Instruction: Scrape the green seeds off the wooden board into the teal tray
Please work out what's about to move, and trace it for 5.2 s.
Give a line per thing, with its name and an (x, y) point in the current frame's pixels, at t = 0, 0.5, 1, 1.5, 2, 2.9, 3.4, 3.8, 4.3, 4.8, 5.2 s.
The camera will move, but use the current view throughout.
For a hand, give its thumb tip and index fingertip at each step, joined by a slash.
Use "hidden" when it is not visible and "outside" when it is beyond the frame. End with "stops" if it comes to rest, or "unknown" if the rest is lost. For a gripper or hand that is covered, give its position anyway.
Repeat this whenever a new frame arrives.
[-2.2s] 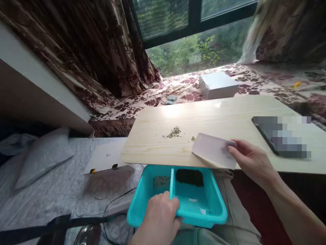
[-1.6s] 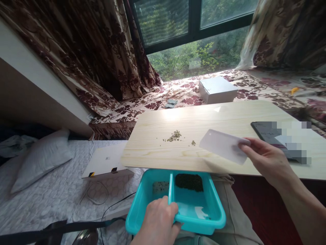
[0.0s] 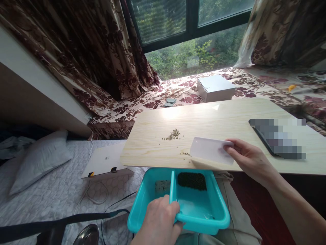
translucent white plastic scraper: (212, 150) (211, 149) (209, 151) (207, 150) (203, 155) (207, 151) (205, 149) (203, 148) (199, 147) (205, 150) (208, 153)
teal two-compartment tray: (178, 202) (177, 201) (176, 201) (174, 200) (173, 200) stops
left hand: (175, 221)/(176, 219) (176, 220)/(175, 218) (176, 219)/(175, 217) (174, 217)/(173, 217) (173, 217)/(171, 216) stops
right hand: (223, 146)/(219, 144) (222, 145)/(219, 144) (218, 146)/(216, 144) (218, 146)/(216, 145) (211, 149)/(210, 148) (216, 145)/(215, 144) (215, 144)/(212, 143) (211, 143)/(210, 143) (207, 141)/(206, 141) (213, 145)/(212, 145) (216, 147)/(213, 146)

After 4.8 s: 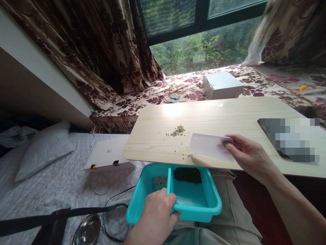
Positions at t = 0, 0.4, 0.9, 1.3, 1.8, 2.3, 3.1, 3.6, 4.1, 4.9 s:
translucent white plastic scraper: (211, 148) (214, 151) (212, 151) (209, 152) (205, 149) (200, 150) (203, 154) (194, 144) (212, 151) (218, 150)
teal two-compartment tray: (174, 194) (174, 194) (174, 195) (173, 194) (172, 193) (171, 193) (168, 192) (160, 192) (163, 193) (184, 198)
left hand: (174, 211)/(172, 210) (174, 210)/(172, 211) (174, 211)/(172, 211) (174, 211)/(171, 211) (173, 211)/(170, 210) (172, 209)/(170, 209) (169, 207)/(167, 208) (161, 205)/(159, 206) (164, 209)/(163, 209) (184, 216)/(181, 214)
right hand: (221, 143)/(219, 143) (223, 145)/(220, 144) (221, 146)/(219, 145) (219, 146)/(217, 145) (217, 145)/(213, 144) (210, 145)/(208, 146) (213, 148)/(210, 147) (203, 139)/(200, 139) (223, 146)/(221, 146) (231, 146)/(226, 146)

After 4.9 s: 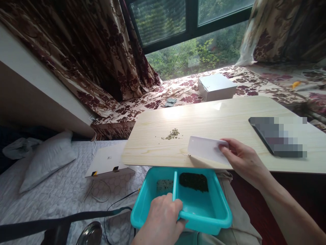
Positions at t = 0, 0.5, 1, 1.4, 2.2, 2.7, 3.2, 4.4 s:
translucent white plastic scraper: (208, 150) (216, 152) (213, 153) (214, 152) (212, 154) (208, 155) (207, 154) (211, 160)
right hand: (219, 146)/(216, 146) (226, 147)/(224, 146) (222, 147)/(220, 146) (223, 147)/(221, 147) (222, 149)/(219, 149) (217, 149)/(216, 149) (216, 148)/(214, 148) (220, 154)/(220, 154)

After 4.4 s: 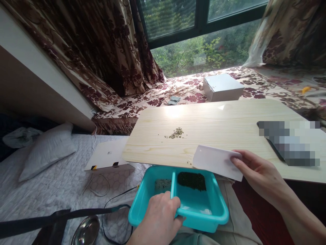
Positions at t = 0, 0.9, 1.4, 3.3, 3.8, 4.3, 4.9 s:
translucent white plastic scraper: (217, 163) (207, 158) (224, 150) (185, 136) (156, 135) (183, 141) (191, 134)
teal two-compartment tray: (178, 199) (174, 198) (193, 201) hidden hidden (179, 191) (185, 194)
pile of green seeds: (177, 133) (177, 133) (177, 133) (169, 137) (180, 140) (181, 141) (184, 142)
left hand: (178, 217)/(175, 215) (174, 215)/(173, 213) (194, 218)/(190, 213) unknown
right hand: (228, 157)/(227, 157) (216, 152)/(215, 152) (236, 147)/(234, 146) (198, 135)/(192, 137) (164, 128)/(162, 131) (195, 135)/(190, 140) (206, 132)/(198, 133)

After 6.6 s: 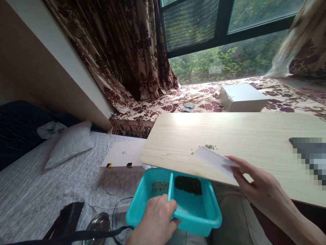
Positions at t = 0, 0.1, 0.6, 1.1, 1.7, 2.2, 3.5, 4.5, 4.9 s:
translucent white plastic scraper: (216, 161) (228, 159) (227, 159) (222, 158) (221, 158) (218, 160) (210, 158) (185, 176) (225, 164)
teal two-compartment tray: (174, 202) (180, 203) (183, 204) (183, 204) (182, 202) (182, 201) (179, 199) (159, 198) (190, 206)
pile of green seeds: (209, 147) (209, 147) (202, 150) (200, 151) (200, 153) (208, 149) stops
left hand: (174, 218)/(172, 216) (179, 220)/(177, 218) (183, 223)/(181, 220) (184, 222)/(181, 219) (182, 219)/(180, 217) (183, 218)/(179, 217) (181, 215)/(177, 214) (161, 211)/(160, 212) (188, 224)/(185, 222)
right hand: (231, 167)/(221, 158) (243, 165)/(233, 155) (244, 163)/(233, 153) (238, 161)/(228, 152) (238, 161)/(227, 153) (235, 163)/(224, 155) (226, 161)/(216, 154) (204, 172)/(191, 172) (242, 165)/(232, 156)

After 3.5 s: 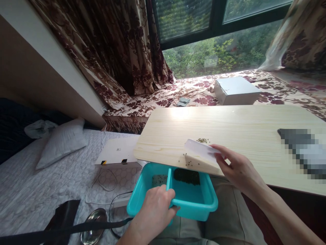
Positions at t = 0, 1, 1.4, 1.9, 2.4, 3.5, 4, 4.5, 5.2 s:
translucent white plastic scraper: (202, 151) (177, 170) (216, 156) (205, 150) (203, 153) (193, 152) (202, 154) (210, 154) (208, 154)
teal two-compartment tray: (172, 192) (152, 192) (182, 198) (181, 197) (181, 198) (167, 192) (171, 192) (187, 201) (185, 198)
pile of green seeds: (203, 141) (203, 141) (203, 141) (197, 142) (201, 141) (201, 141) (201, 141) (195, 143) (200, 141)
left hand: (173, 206)/(170, 205) (155, 204)/(153, 205) (180, 214)/(177, 212) (181, 214)/(178, 212) (181, 214)/(177, 211) (168, 205)/(166, 205) (172, 208)/(169, 206) (187, 217)/(183, 214) (184, 215)/(181, 213)
right hand: (216, 153)/(207, 147) (195, 165)/(183, 165) (231, 157)/(223, 149) (220, 151)/(210, 144) (217, 153)/(207, 147) (207, 152)/(197, 147) (217, 157)/(207, 151) (225, 155)/(215, 147) (223, 155)/(213, 148)

